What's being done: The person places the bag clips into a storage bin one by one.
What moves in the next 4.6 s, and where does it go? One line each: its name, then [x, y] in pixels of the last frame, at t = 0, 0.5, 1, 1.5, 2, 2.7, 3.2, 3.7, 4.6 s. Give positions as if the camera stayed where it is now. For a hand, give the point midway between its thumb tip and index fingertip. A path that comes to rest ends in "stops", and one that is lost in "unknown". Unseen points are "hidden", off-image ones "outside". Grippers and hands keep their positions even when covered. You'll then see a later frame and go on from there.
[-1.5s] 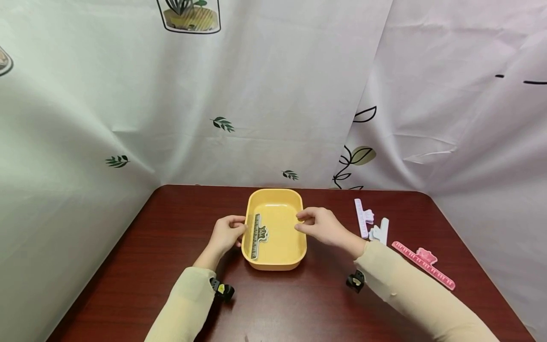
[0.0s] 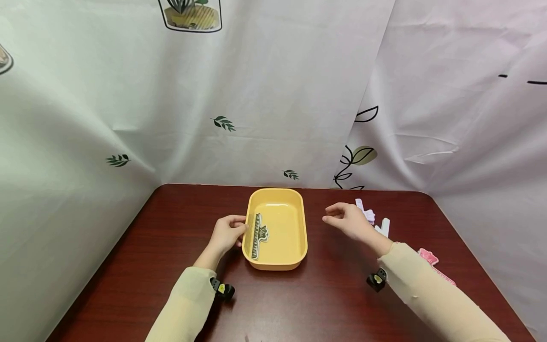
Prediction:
right hand: [323, 216] [334, 208] [346, 203] [356, 203] [362, 205] [365, 211] [367, 216] stops

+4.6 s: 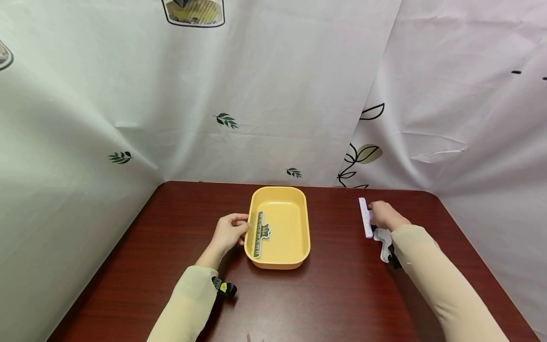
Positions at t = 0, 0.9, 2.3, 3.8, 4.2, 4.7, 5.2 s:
lavender bag clip: [368, 218] [369, 218] [361, 215] [352, 206] [349, 205] [346, 205] [341, 204]
right hand: [369, 215] [371, 218] [363, 215] [355, 206] [353, 206] [349, 206] [344, 205]

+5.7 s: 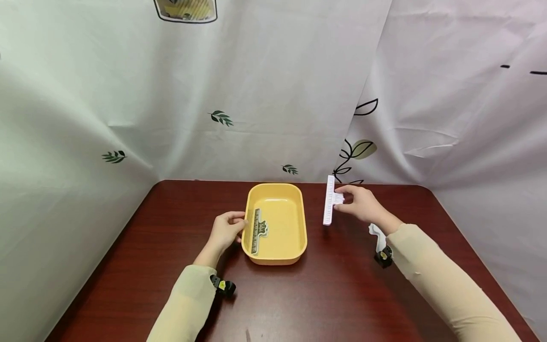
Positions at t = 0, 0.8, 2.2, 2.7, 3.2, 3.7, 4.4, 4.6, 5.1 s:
lavender bag clip: [332, 199] [324, 201] [313, 208] [310, 210] [307, 211] [302, 215] [295, 218] [294, 218] [290, 220]
right hand: [334, 200] [326, 201] [313, 209] [311, 211] [307, 212] [301, 215] [293, 218] [292, 219] [288, 220]

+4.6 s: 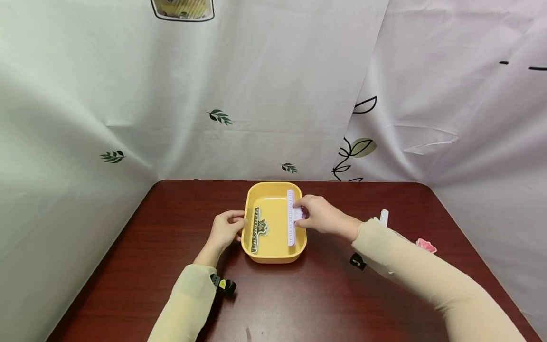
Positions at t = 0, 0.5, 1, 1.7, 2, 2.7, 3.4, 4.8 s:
lavender bag clip: [293, 217] [289, 218] [284, 221] [278, 224] [276, 224] [275, 226] [271, 228] [266, 232]
right hand: [291, 218] [287, 218] [281, 221] [275, 224] [273, 224] [272, 226] [270, 231] [266, 240]

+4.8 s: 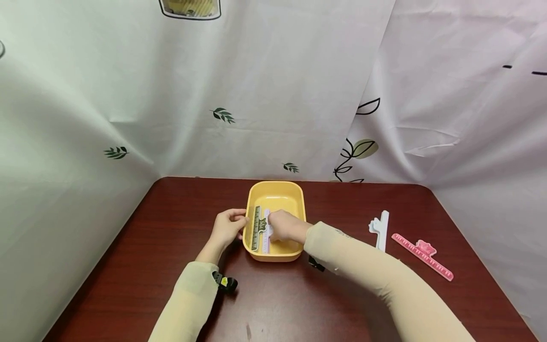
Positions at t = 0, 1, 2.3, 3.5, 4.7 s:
right hand: [267, 238] [269, 231] [270, 222] [275, 220] [285, 217]

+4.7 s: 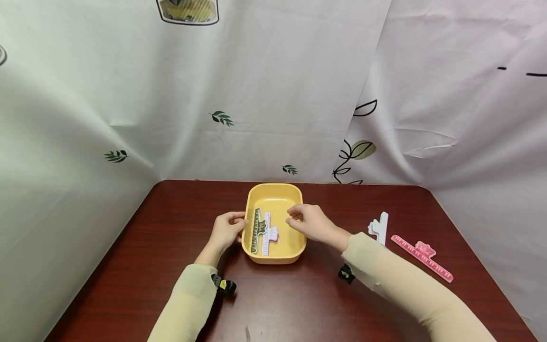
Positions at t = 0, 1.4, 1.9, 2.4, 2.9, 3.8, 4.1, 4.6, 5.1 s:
right hand: [284, 218] [299, 219] [304, 221] [308, 221] [313, 223] [324, 224] [327, 223] [334, 222] [340, 222]

